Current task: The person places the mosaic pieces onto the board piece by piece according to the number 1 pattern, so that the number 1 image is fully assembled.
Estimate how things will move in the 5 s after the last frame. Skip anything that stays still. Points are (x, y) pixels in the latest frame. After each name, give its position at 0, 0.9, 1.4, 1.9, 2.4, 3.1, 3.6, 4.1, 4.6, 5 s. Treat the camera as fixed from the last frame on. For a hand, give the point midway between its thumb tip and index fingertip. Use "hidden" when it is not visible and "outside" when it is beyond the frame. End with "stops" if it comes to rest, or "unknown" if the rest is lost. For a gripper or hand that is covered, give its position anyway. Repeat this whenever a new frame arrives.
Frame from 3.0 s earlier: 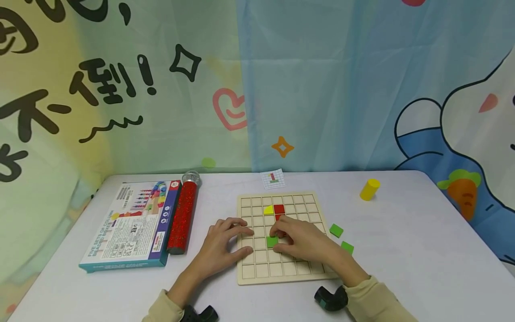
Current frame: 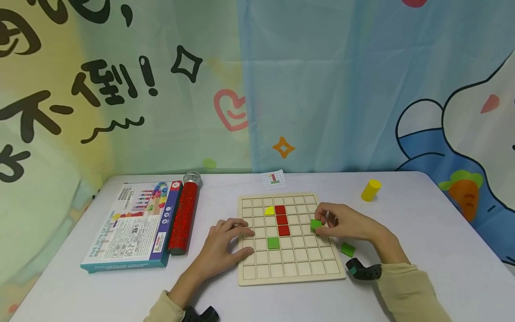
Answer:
green square mosaic tile: (316, 224) (300, 231) (292, 237) (287, 241) stops
right hand: (321, 225) (306, 231) (299, 236) (294, 240) (293, 240) (310, 229) (335, 234) (351, 247) (351, 247) (349, 243)

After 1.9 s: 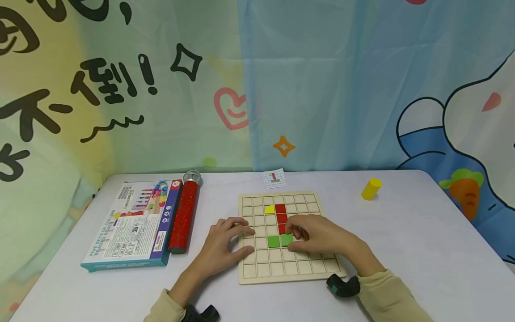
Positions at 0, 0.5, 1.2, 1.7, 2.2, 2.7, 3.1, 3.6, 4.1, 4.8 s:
green square mosaic tile: (348, 249) (348, 249) (348, 249) (348, 249) (348, 249) (349, 246) (347, 243) (334, 236) (315, 236) (302, 238)
right hand: (294, 239) (294, 239) (310, 228) (336, 233) (351, 246) (351, 246) (349, 242) (336, 235) (318, 235) (304, 238)

